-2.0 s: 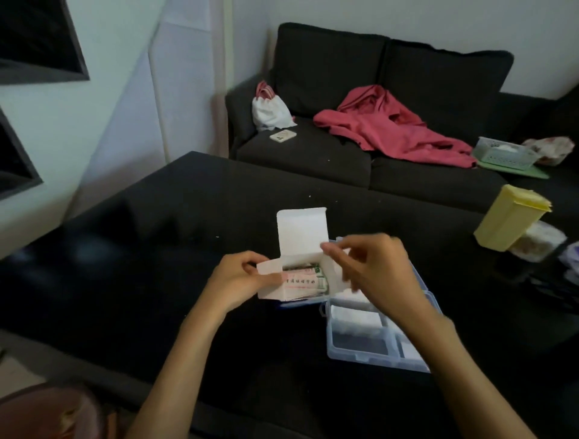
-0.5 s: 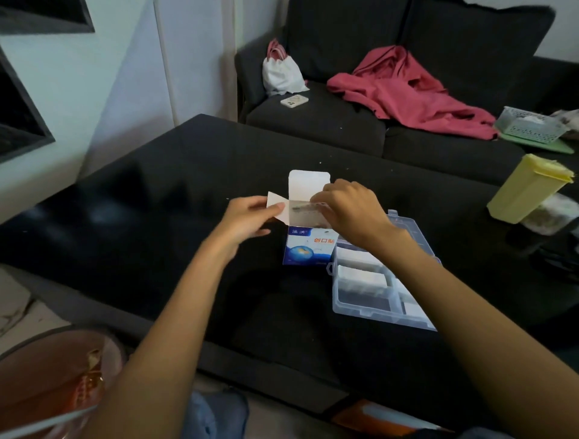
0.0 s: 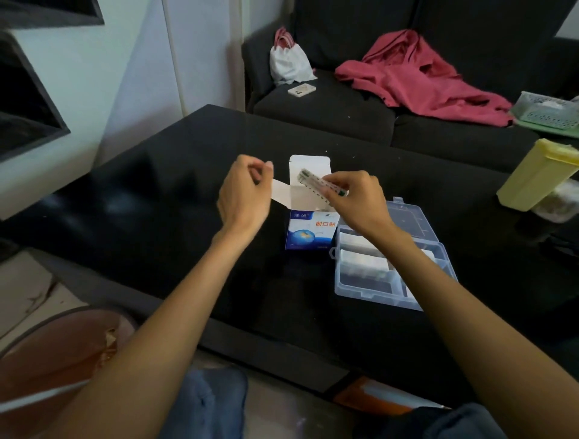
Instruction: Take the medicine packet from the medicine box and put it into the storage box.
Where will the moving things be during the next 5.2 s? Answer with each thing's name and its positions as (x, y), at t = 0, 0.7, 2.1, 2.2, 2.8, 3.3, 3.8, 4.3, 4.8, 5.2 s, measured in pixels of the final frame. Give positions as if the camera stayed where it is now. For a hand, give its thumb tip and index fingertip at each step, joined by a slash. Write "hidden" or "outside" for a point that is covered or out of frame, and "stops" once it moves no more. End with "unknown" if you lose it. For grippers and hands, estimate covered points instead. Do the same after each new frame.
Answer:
small bunch of bandage packets: (318, 186) (330, 192) (351, 222) (353, 224) (361, 230) (372, 230) (369, 223) (368, 229) (384, 237) (386, 235)
white bandage packet: hidden hidden hidden hidden (372, 225) (389, 232) (442, 248) (419, 269) (413, 274) (418, 274)
left hand: (267, 158)/(260, 165) (324, 174)/(327, 199) (352, 217)/(352, 216) (351, 221)/(353, 219) (367, 217)/(372, 219) (384, 230)/(384, 224) (369, 216)/(367, 211) (368, 221)/(365, 216) (386, 234)/(388, 231) (392, 230)/(388, 227)
right hand: (321, 187)/(322, 172) (336, 195)/(331, 189) (361, 223)/(357, 225) (363, 223)/(362, 225) (381, 243)/(385, 234) (402, 230)/(402, 223) (454, 248)/(448, 238) (424, 262)/(420, 261) (411, 265)/(414, 263) (400, 237)/(404, 236)

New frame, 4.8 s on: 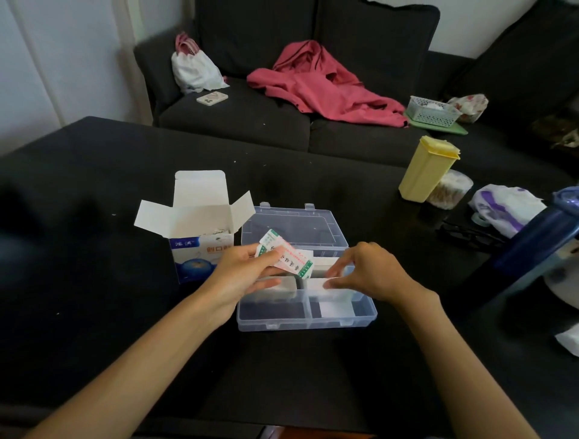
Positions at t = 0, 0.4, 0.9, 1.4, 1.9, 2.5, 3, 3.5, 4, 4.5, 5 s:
blue and white cardboard medicine box: (201, 233) (201, 233) (201, 233) (201, 233) (201, 233) (201, 233) (201, 233) (201, 233) (201, 233) (201, 233) (185, 226)
small bunch of bandage packets: (286, 254) (287, 251) (288, 250) (279, 250) (293, 247) (324, 256) (323, 260) (323, 262) (325, 264) (318, 263) (309, 263)
left hand: (284, 251)/(287, 247) (290, 246)/(286, 243) (279, 244)/(285, 240) (272, 244)/(275, 242) (268, 246)/(271, 230) (309, 245)/(323, 234) (310, 245)/(323, 232) (312, 249)/(306, 239) (311, 250)/(306, 240) (157, 188)/(155, 163) (175, 212)/(178, 222)
right hand: (320, 279)/(324, 275) (299, 253)/(305, 250) (321, 244)/(321, 238) (289, 260)/(282, 248) (312, 240)/(305, 230) (338, 249)/(330, 246) (336, 254)/(330, 253) (334, 251)/(329, 253) (341, 252)/(353, 257) (227, 239)/(219, 196) (221, 274)/(207, 255)

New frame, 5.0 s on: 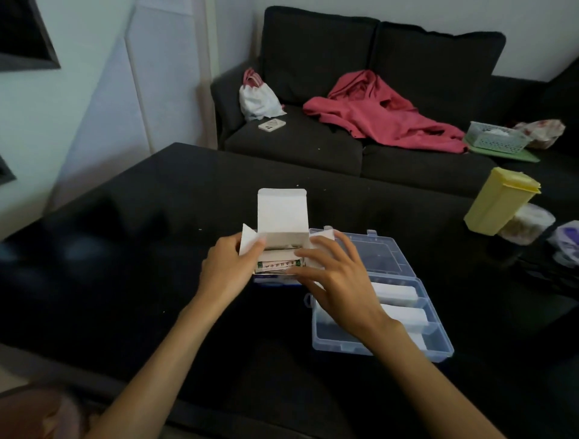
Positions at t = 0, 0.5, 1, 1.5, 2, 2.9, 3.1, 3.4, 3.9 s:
blue and white cardboard medicine box: (281, 248) (282, 259) (277, 252) (265, 254) (283, 258) stops
thick bunch of bandage packets: (279, 263) (279, 263) (278, 263) (280, 237) (345, 247) (344, 283) (350, 271) (353, 287) (345, 282)
left hand: (267, 234)/(267, 243) (269, 245)/(268, 240) (264, 237)/(262, 234) (239, 228)/(236, 228) (300, 222)/(291, 240) (342, 272)/(346, 272) (342, 269)/(352, 268) (353, 281)/(355, 278) (343, 274)/(343, 269)
right hand: (298, 292)/(288, 274) (283, 264)/(281, 252) (280, 254)/(279, 243) (285, 247)/(288, 240) (345, 257)/(333, 262) (344, 286)/(347, 284) (350, 276)/(348, 281) (357, 274)/(350, 272) (348, 287)/(345, 291)

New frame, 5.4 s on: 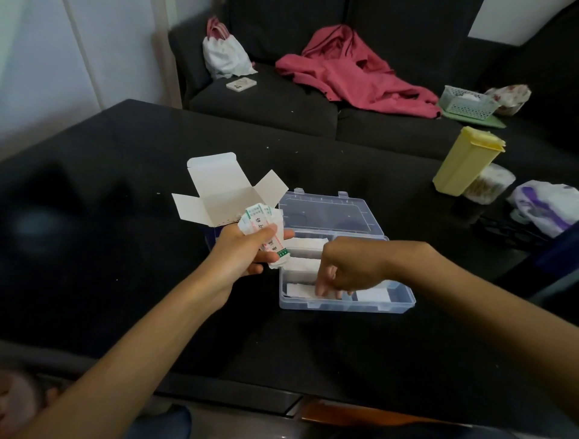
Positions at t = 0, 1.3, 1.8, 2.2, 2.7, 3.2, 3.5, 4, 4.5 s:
thick bunch of bandage packets: (266, 233) (266, 232) (273, 234) (296, 235) (297, 236) (295, 242) (288, 242) (285, 247) (277, 243)
left hand: (274, 222)/(272, 214) (272, 219)/(272, 210) (286, 228)/(290, 221) (300, 232)/(309, 229) (310, 236)/(301, 221) (307, 239)/(303, 228) (310, 236)/(300, 231) (290, 227)/(297, 230) (299, 235)/(296, 238)
right hand: (327, 287)/(313, 292) (299, 282)/(289, 275) (310, 240)/(297, 243) (312, 242)/(310, 245) (317, 239)/(315, 240) (316, 241)/(314, 237) (313, 238)/(311, 238) (331, 234)/(330, 224) (317, 254)/(312, 245)

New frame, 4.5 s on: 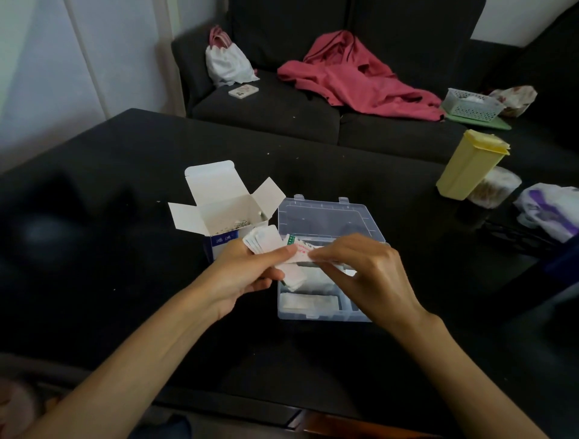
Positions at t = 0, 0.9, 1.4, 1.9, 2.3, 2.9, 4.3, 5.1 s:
thick bunch of bandage packets: (273, 252) (248, 239) (267, 247) (265, 231) (291, 252) (302, 247) (331, 253) (328, 250)
left hand: (296, 243)/(293, 246) (267, 230)/(262, 232) (289, 241)/(289, 242) (265, 215)/(283, 216) (301, 234)/(299, 247) (297, 232)/(296, 238) (277, 237)/(283, 240) (306, 250)/(310, 250)
right hand: (314, 263)/(309, 254) (305, 292)/(312, 281) (324, 249)/(318, 244) (310, 289)/(312, 282) (300, 262)/(299, 254) (315, 259)/(308, 258) (334, 254)/(340, 268) (325, 252)/(321, 257)

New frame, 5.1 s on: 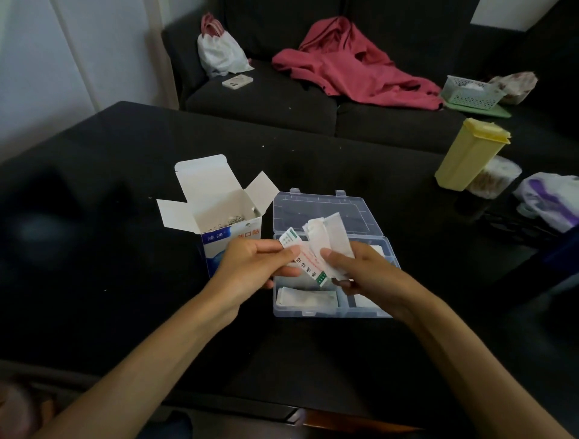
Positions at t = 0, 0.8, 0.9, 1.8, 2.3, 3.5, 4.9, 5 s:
thick bunch of bandage packets: (324, 246) (323, 236) (326, 232) (315, 236) (302, 246) (307, 245) (302, 296) (301, 297)
left hand: (301, 246)/(305, 247) (322, 255)/(323, 233) (314, 242)/(317, 235) (308, 238)/(306, 240) (302, 231)/(294, 230) (315, 239)/(310, 232) (303, 312)/(305, 277) (302, 312)/(306, 277)
right hand: (320, 248)/(317, 253) (321, 235)/(308, 250) (325, 234)/(312, 245) (321, 234)/(310, 239) (320, 230)/(303, 243) (317, 244)/(314, 234) (309, 291)/(304, 273) (304, 292)/(298, 274)

